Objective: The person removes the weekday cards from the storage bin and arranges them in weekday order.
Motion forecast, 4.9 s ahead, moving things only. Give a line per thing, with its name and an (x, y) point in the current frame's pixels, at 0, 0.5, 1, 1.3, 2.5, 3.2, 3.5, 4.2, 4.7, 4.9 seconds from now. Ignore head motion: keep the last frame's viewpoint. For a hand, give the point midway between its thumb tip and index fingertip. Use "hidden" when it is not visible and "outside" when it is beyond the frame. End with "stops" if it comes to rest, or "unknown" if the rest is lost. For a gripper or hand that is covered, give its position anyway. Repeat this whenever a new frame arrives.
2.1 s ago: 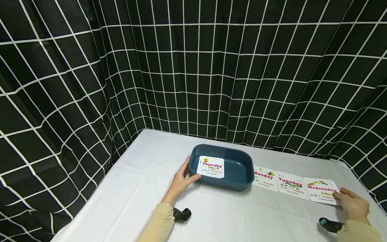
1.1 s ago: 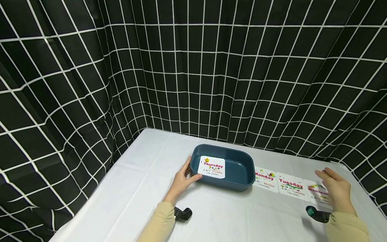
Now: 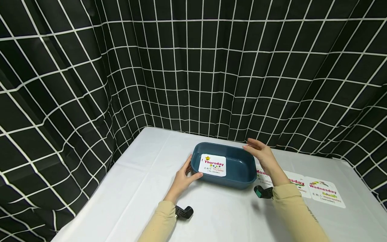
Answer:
Thursday card: (213, 165) (213, 165) (213, 165) (213, 165) (213, 165) (216, 166) (216, 167) (219, 164) (220, 157) (224, 153)
right hand: (250, 143) (233, 148) (227, 153) (227, 153) (224, 163) (227, 165) (227, 166) (230, 160) (234, 150) (238, 148)

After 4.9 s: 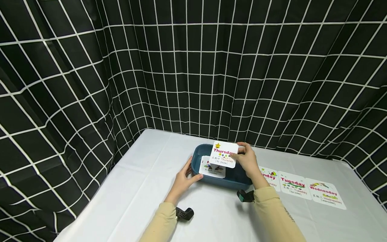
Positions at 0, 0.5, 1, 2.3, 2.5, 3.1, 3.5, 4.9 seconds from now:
Thursday card: (224, 154) (242, 156) (262, 169) (267, 200) stops
right hand: (238, 149) (259, 153) (280, 168) (283, 194) (282, 196) (282, 198) (281, 199) (273, 170)

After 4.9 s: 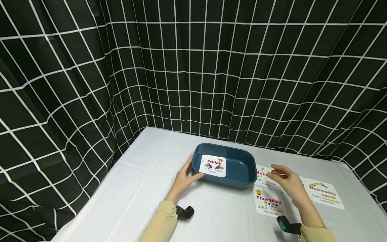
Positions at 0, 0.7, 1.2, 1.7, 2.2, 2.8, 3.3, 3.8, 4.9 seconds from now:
right hand: (273, 170) (252, 158) (240, 155) (231, 154) (227, 153) (227, 157) (225, 162) (226, 164) (228, 165)

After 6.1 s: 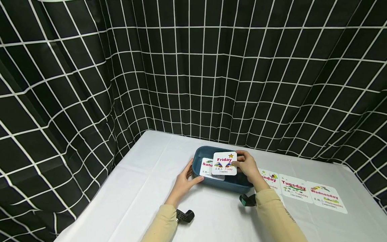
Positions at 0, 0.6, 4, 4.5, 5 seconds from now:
Friday card: (224, 163) (229, 167) hidden hidden (303, 214)

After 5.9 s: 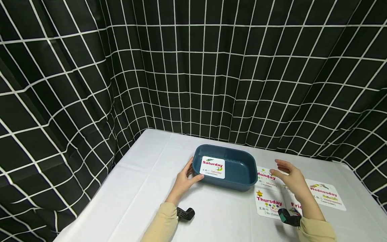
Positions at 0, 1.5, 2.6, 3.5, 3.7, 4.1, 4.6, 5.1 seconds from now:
right hand: (277, 164) (230, 156) (224, 163) (226, 167) (226, 167) (227, 169) (228, 166) (229, 162)

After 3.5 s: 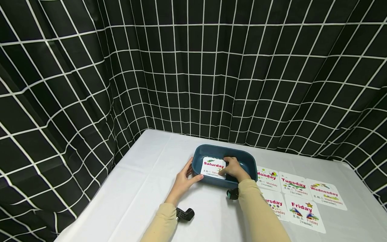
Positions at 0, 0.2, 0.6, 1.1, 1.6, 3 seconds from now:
Saturday card: (213, 168) (214, 168) (214, 169) (215, 167) (216, 166) (245, 169)
right hand: (226, 167) (226, 167) (227, 169) (228, 166) (229, 162) (260, 165)

